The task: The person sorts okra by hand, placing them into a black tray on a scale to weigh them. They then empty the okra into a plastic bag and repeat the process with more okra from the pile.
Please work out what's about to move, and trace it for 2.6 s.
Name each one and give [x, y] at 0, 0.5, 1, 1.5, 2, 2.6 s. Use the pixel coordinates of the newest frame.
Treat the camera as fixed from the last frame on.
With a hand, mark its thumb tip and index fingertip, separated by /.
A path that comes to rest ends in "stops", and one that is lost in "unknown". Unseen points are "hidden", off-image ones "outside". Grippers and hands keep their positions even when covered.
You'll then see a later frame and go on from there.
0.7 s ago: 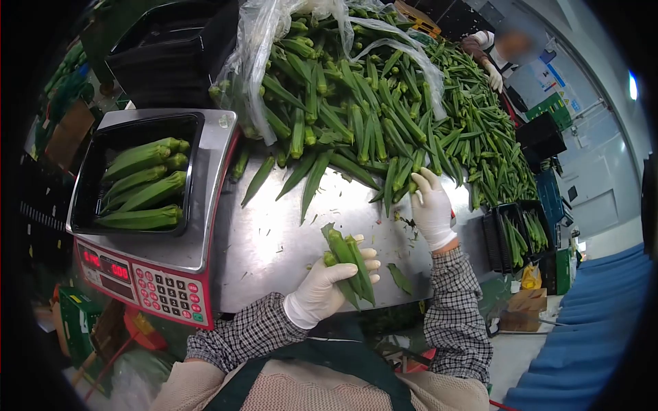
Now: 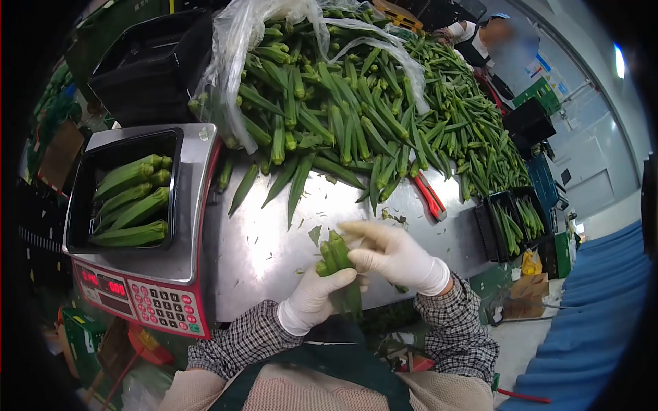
bunch of okra pods: [341, 269] [339, 267] [356, 300] [200, 401] [123, 200] [79, 224]
single okra pod: [431, 153] [433, 151] [402, 287] hidden hidden hidden
left hand: [349, 271]/[356, 253] [344, 265]/[353, 248] [368, 325]/[370, 281] [234, 402]/[166, 392] [125, 225]/[128, 167] unknown
right hand: [357, 249]/[348, 222] [451, 161]/[445, 161] [427, 270]/[418, 268] [295, 394]/[288, 322] [356, 296]/[352, 268] [354, 278]/[348, 262]

